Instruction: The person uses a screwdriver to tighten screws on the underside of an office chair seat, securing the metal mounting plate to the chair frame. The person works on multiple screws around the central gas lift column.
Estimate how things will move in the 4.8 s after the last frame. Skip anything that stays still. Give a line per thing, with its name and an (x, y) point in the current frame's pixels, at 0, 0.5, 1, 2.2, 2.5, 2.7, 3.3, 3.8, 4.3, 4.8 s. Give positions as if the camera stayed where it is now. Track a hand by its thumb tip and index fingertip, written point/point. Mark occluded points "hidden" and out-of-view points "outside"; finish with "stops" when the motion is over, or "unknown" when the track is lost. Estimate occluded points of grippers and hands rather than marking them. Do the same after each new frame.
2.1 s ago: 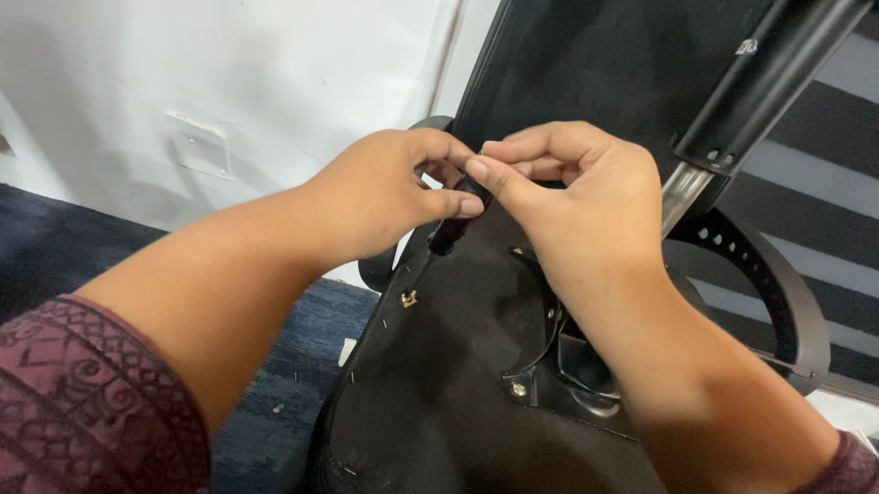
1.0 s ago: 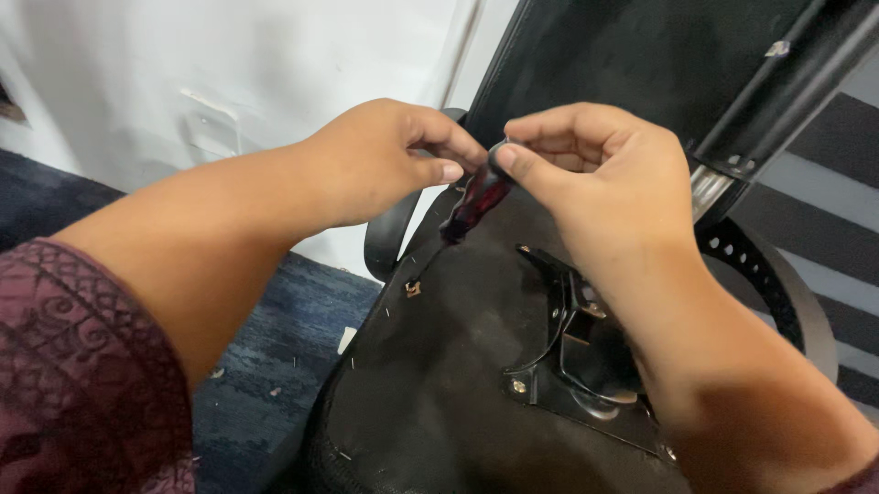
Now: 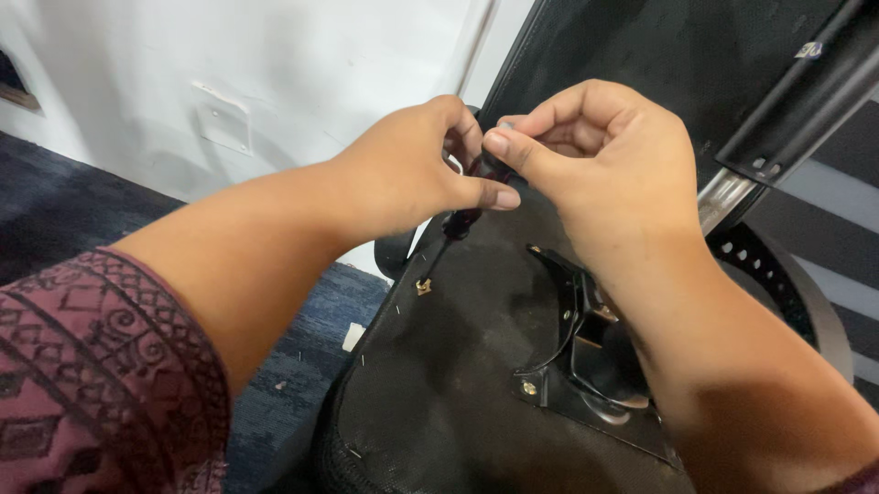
red and black screwdriver: (461, 221) (462, 219) (466, 222) (462, 210) (466, 209) (465, 210) (462, 212) (455, 205) stops
left hand: (504, 204)/(469, 163) (495, 205)/(478, 164) (508, 208)/(490, 165) (480, 195)/(467, 178) (484, 172)/(477, 180) (484, 180)/(473, 182) (468, 185)/(475, 159) (465, 167)/(474, 119) (388, 83)/(445, 107) outside/(460, 118)
right hand: (505, 133)/(520, 125) (507, 146)/(511, 124) (507, 148)/(521, 131) (503, 139)/(505, 125) (504, 139)/(506, 128) (504, 145)/(506, 134) (494, 144)/(498, 132) (482, 140)/(487, 134) (493, 144)/(491, 127) (476, 147)/(481, 125)

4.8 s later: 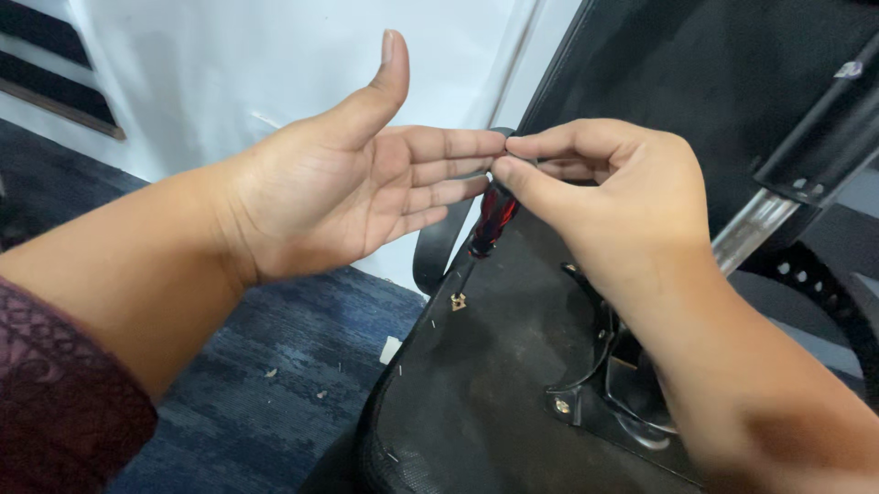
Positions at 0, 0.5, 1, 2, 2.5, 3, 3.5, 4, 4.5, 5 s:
red and black screwdriver: (492, 222) (495, 224) (489, 221) (481, 224) (480, 230) (471, 230) stops
left hand: (380, 39)/(494, 145) (415, 72)/(498, 161) (491, 171)/(510, 144) (495, 170)/(501, 143) (498, 179)/(531, 140) (495, 184)/(515, 147) (473, 188)/(495, 149) (477, 173)/(511, 133) (487, 182)/(515, 140) (483, 191)/(501, 149)
right hand: (509, 172)/(515, 151) (519, 172)/(523, 155) (517, 174)/(521, 158) (498, 193)/(548, 134) (490, 213)/(502, 177) (473, 213)/(490, 183) (466, 212)/(496, 177) (468, 208)/(492, 173) (482, 213)/(492, 174) (474, 212)/(489, 178)

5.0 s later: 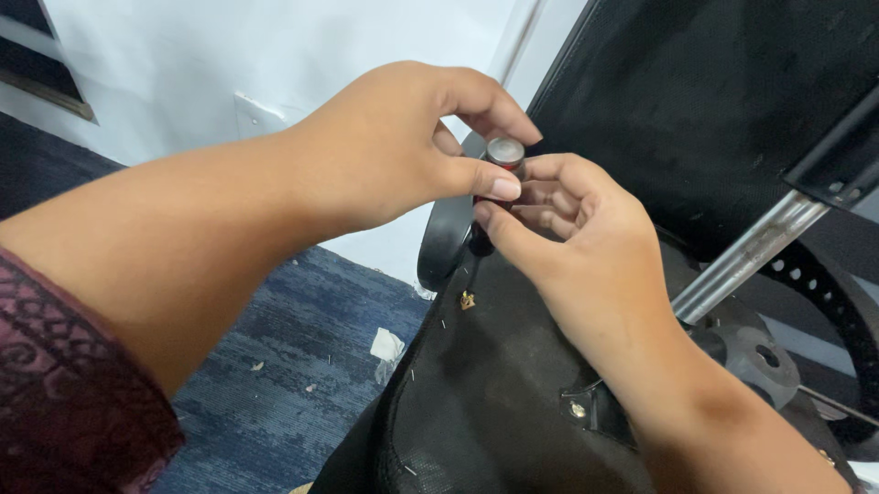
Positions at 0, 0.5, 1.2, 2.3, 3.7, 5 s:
red and black screwdriver: (483, 229) (490, 238) (490, 233) (500, 238) stops
left hand: (500, 188)/(518, 145) (516, 210)/(522, 150) (525, 219)/(547, 164) (534, 222)/(549, 175) (540, 238)/(523, 184) (552, 230)/(530, 161)
right hand: (489, 210)/(504, 175) (497, 215)/(515, 180) (501, 224)/(515, 187) (509, 226)/(525, 186) (503, 232)/(530, 193) (511, 230)/(538, 183)

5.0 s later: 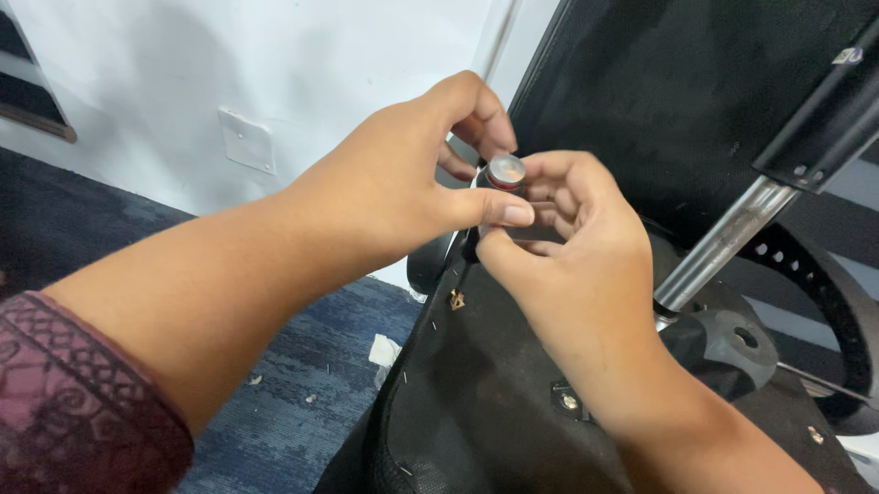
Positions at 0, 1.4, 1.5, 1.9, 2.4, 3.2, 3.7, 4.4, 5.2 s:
red and black screwdriver: (478, 233) (604, 306) (613, 329) (590, 404) (559, 387) (545, 391) (497, 390) stops
small dark screw: (457, 292) (436, 272) (435, 270) (427, 283) (431, 285) hidden hidden hidden hidden
left hand: (524, 223)/(499, 155) (428, 278)/(427, 269) (424, 279)/(421, 271) (430, 298)/(429, 279) (432, 294)/(435, 286) (434, 300)/(422, 291) (414, 302)/(421, 294) (399, 332)/(406, 296) (402, 333)/(401, 298)
right hand: (486, 224)/(510, 176) (633, 339)/(650, 287) (634, 375)/(662, 327) (603, 464)/(639, 438) (579, 442)/(598, 419) (546, 460)/(553, 417) (537, 292)/(540, 268) (461, 280)/(448, 257) (427, 307)/(425, 291)

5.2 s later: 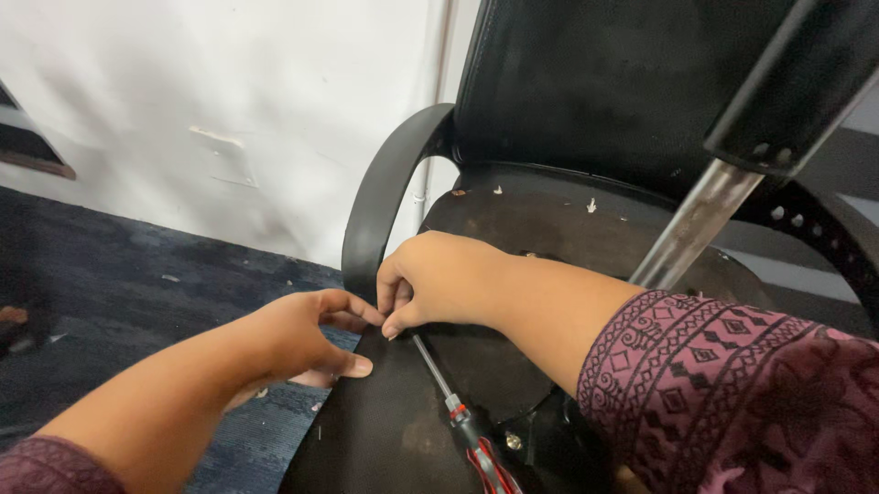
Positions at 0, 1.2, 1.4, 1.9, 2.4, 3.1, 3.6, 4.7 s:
left hand: (372, 367)/(375, 323) (370, 369)/(370, 328) (369, 369)/(369, 328) (372, 365)/(370, 326) (380, 347)/(383, 337) (393, 334)/(386, 326) (404, 336)/(392, 331) (389, 333)/(386, 329)

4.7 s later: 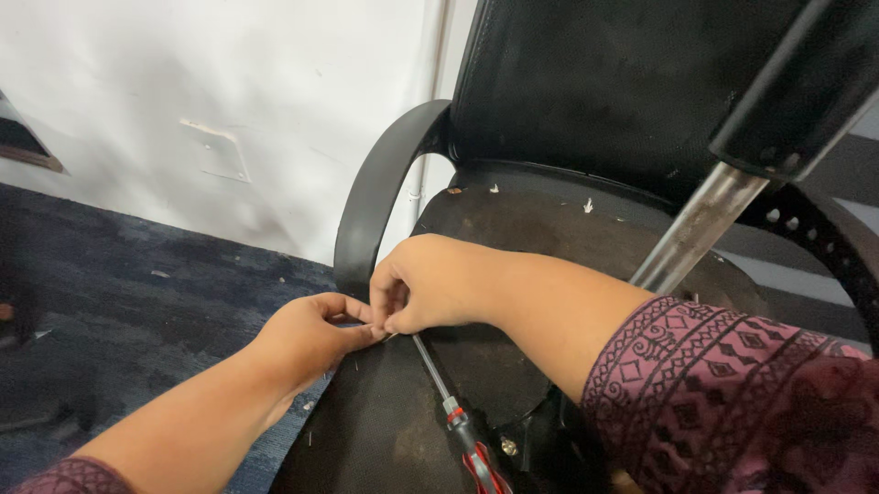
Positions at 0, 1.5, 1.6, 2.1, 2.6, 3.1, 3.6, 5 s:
left hand: (380, 333)/(377, 329) (374, 332)/(368, 322) (375, 331)/(370, 323) (375, 330)/(371, 323) (381, 328)/(371, 325) (378, 328)/(372, 324) (381, 329)/(376, 319) (395, 342)/(377, 316)
right hand: (386, 338)/(382, 333) (383, 336)/(393, 320) (386, 336)/(394, 325) (392, 336)/(388, 328) (386, 335)/(395, 325) (396, 333)/(380, 334) stops

